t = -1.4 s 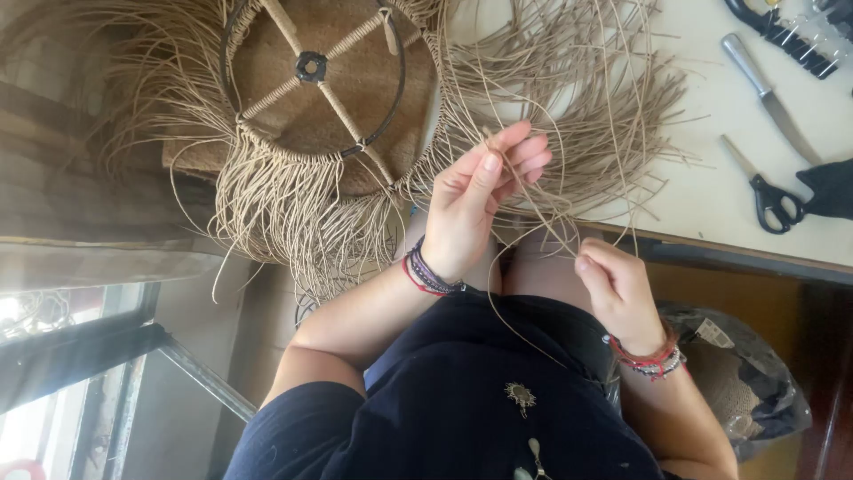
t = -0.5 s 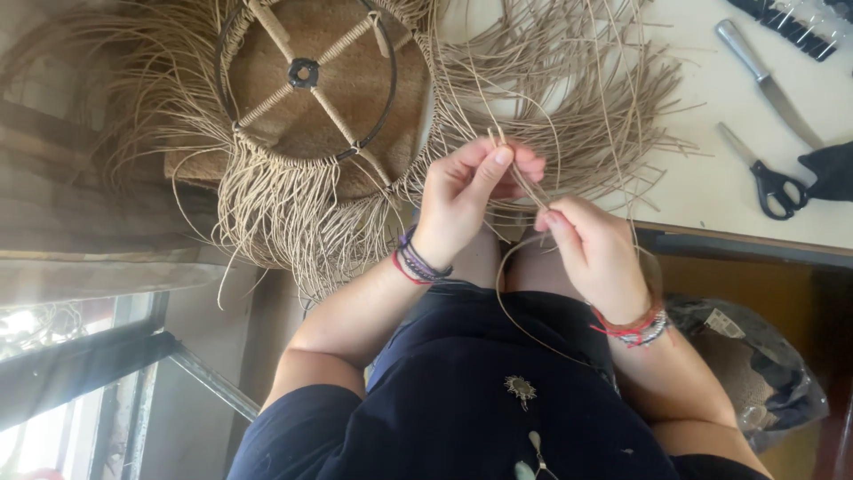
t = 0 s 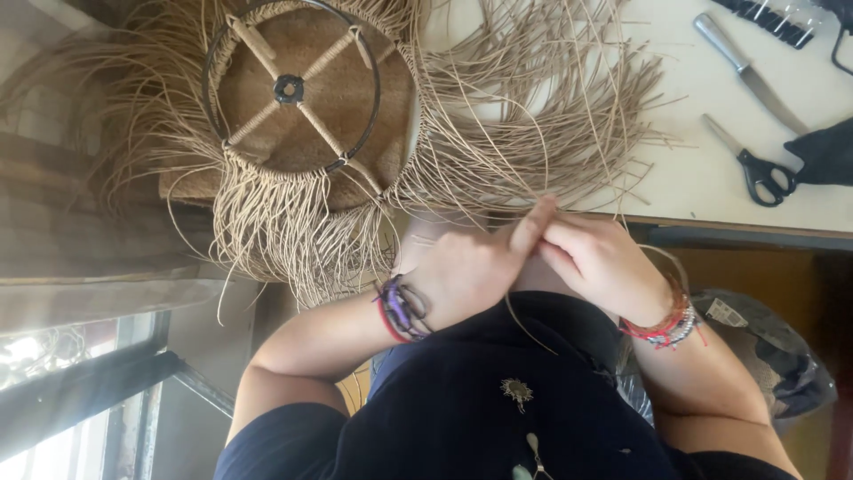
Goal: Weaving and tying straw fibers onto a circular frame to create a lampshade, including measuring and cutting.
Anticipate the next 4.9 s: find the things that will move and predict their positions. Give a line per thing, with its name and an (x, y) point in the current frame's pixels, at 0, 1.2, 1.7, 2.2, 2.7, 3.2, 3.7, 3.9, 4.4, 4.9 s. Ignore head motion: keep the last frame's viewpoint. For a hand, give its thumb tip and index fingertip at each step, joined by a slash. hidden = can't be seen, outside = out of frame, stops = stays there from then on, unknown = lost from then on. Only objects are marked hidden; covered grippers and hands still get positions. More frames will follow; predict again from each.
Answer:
tan straw strand: (540, 237) (495, 221) (492, 212) (453, 250) (379, 230) (394, 252) (353, 169) (334, 187) (344, 182) (347, 181)
left hand: (511, 246)/(546, 198) (427, 215)/(428, 211) (419, 203)/(416, 211) (333, 214)/(342, 210) (376, 204)/(340, 171) (374, 220)/(381, 236) (335, 147)/(335, 158) (254, 146)/(267, 120) (280, 224)/(260, 244) (353, 277)/(341, 273)
right hand: (539, 245)/(537, 240) (577, 228)/(559, 232) (579, 223)/(585, 225) (517, 196)/(495, 196) (321, 131)/(316, 136) (357, 200)/(338, 158) (360, 177)/(350, 150) (354, 188)/(355, 189) (372, 188)/(369, 202) (367, 189)/(358, 201)

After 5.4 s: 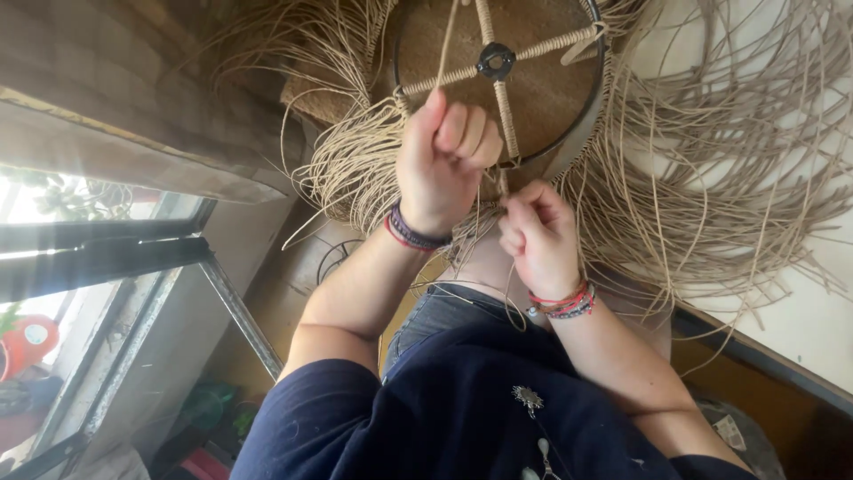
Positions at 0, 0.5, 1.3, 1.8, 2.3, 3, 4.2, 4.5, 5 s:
tan straw strand: (503, 184) (498, 162) (469, 198) (435, 194) hidden hidden hidden hidden hidden
tan straw strand: hidden hidden hidden hidden hidden (671, 300) (615, 314) (677, 302) (650, 293)
left hand: (436, 92)/(439, 155) (427, 12)/(430, 79) (441, 225)/(430, 255) (415, 242)/(388, 254) (412, 241)/(397, 242) (591, 165)/(624, 174) (618, 317)/(615, 333) (640, 348)/(624, 353) (645, 134)/(660, 157)
right hand: (510, 197)/(512, 207) (505, 208)/(515, 214) (487, 171)/(482, 141) (486, 166)/(466, 133) (598, 250)/(597, 237) (768, 344)/(765, 337) (649, 279)/(650, 270) (742, 214)/(711, 226) (679, 330)/(664, 348)

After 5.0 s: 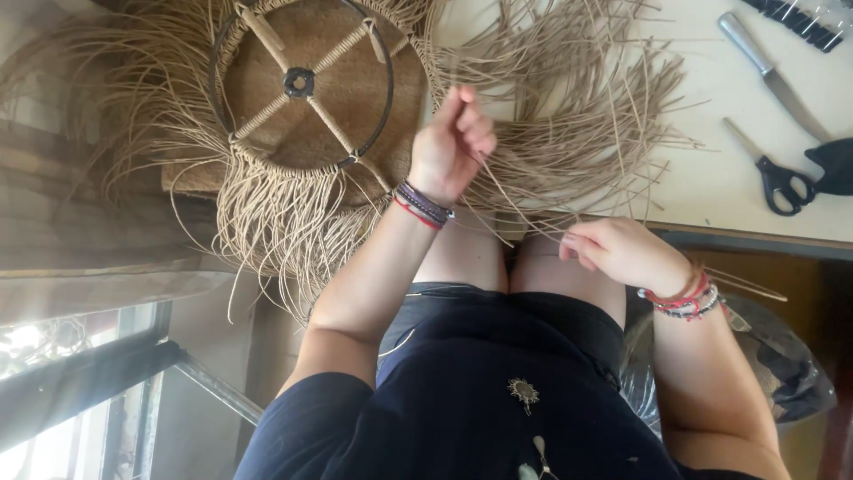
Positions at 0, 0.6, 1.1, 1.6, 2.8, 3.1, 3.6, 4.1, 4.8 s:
tan straw strand: (526, 217) (572, 311) (512, 302) (550, 336) (567, 266) (549, 237) (586, 314) (536, 235) (527, 230)
left hand: (453, 88)/(467, 101) (562, 261)/(580, 238) (538, 221)/(552, 213) (538, 226)/(555, 219) (561, 263)/(562, 252) (486, 230)/(495, 233) (556, 298)/(571, 216) (495, 237)/(492, 245) (492, 234)/(490, 245)
right hand: (572, 239)/(570, 261) (570, 186)/(546, 200) (549, 221)/(529, 224) (531, 241)/(512, 271) (565, 259)/(572, 275) (595, 255)/(596, 259) (557, 256)/(570, 257) (594, 242)/(571, 241) (575, 239)/(580, 236)

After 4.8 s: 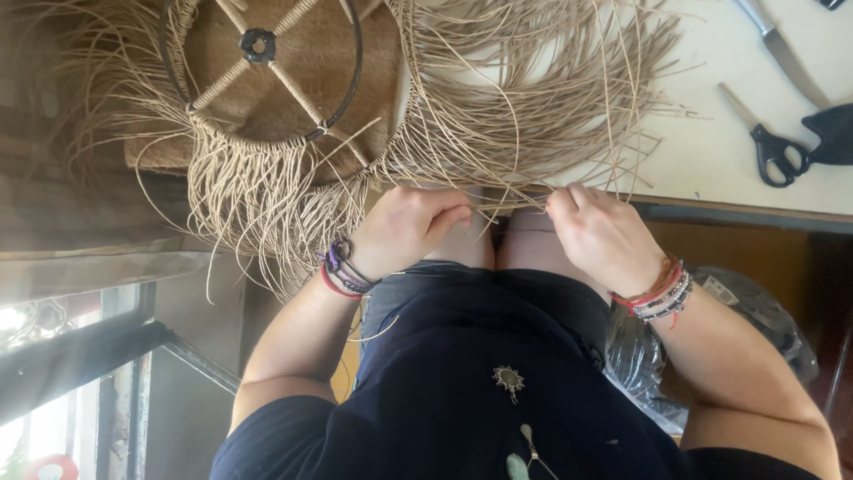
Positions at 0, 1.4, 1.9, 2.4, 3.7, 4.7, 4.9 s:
tan straw strand: (509, 205) (324, 144) (319, 162) (313, 160) (309, 168) (388, 199) (377, 186)
left hand: (471, 210)/(470, 221) (365, 169)/(320, 138) (347, 215)/(357, 211) (241, 121)/(256, 92) (225, 152)/(266, 181) (328, 185)/(354, 203) (333, 181)/(353, 196)
right hand: (560, 214)/(565, 211) (311, 125)/(329, 131) (361, 184)/(335, 183) (334, 164)/(331, 165) (339, 170)/(334, 162) (371, 188)/(376, 198) (354, 196)/(369, 223)

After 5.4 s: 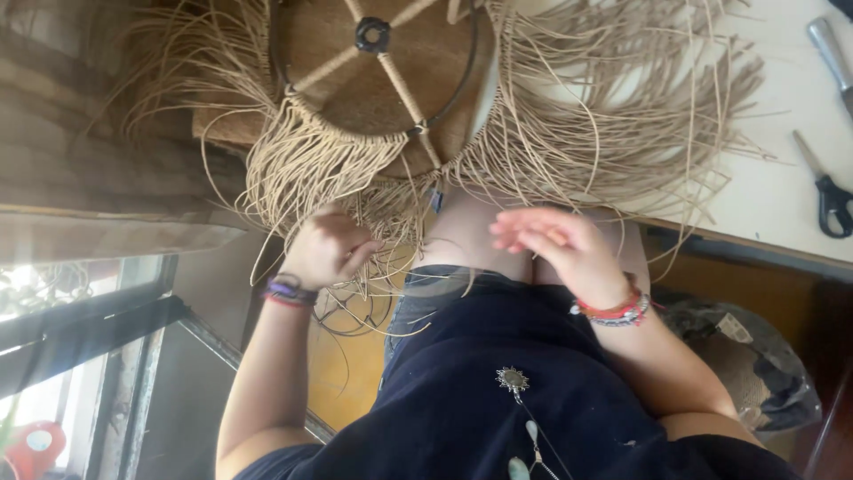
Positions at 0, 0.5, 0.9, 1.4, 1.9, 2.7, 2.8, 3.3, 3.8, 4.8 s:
tan straw strand: hidden (552, 180) (570, 171) (582, 177) (681, 192) (596, 250) (611, 354) (637, 251) (634, 262) (627, 260)
left hand: (380, 244)/(362, 251) (407, 232)/(397, 243) (548, 138)/(545, 162) (513, 120)/(529, 128) (511, 123)/(534, 146) (583, 159)/(605, 173) (605, 203)/(621, 230) (584, 142)/(605, 178) (511, 125)/(550, 144) (665, 207)/(696, 235)
right hand: (517, 234)/(495, 218) (553, 182)/(561, 182) (589, 182)/(586, 179) (612, 220)/(625, 189) (678, 205)/(659, 222) (661, 287)/(666, 312) (730, 234)/(689, 249) (654, 274)/(666, 301) (759, 267)/(748, 294) (651, 233)/(629, 261)

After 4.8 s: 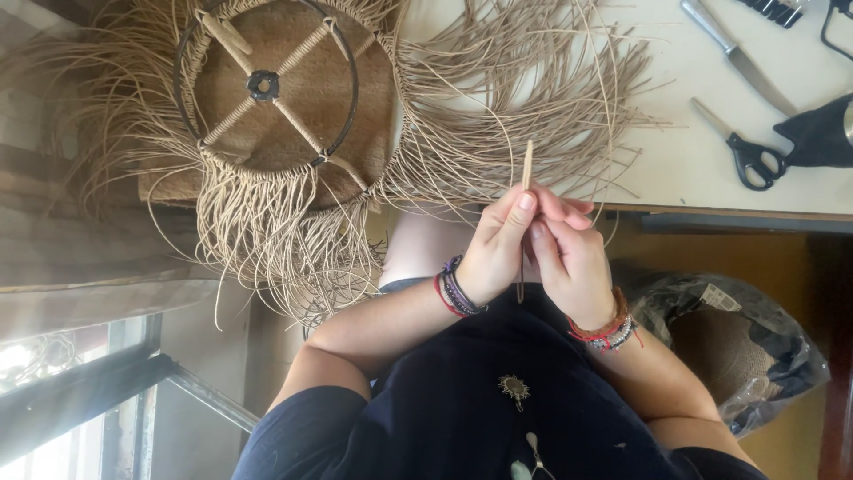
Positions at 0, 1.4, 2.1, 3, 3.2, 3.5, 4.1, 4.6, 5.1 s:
tan straw strand: (522, 247) (533, 232) (525, 212) (320, 93) (311, 142) (328, 164) (328, 182) (314, 182) (320, 173)
left hand: (537, 192)/(572, 212) (447, 229)/(475, 219) (465, 212)/(464, 211) (383, 257)/(382, 253) (364, 202)/(332, 165) (367, 194)/(336, 163) (346, 231)/(350, 228) (242, 156)/(280, 153) (250, 206)/(235, 233)
right hand: (541, 218)/(532, 247) (602, 250)/(582, 251) (596, 228)/(594, 230) (330, 94)/(317, 83) (312, 136)/(307, 135) (326, 147)/(335, 149) (372, 210)/(348, 200) (348, 175)/(346, 173) (353, 173)/(347, 189)

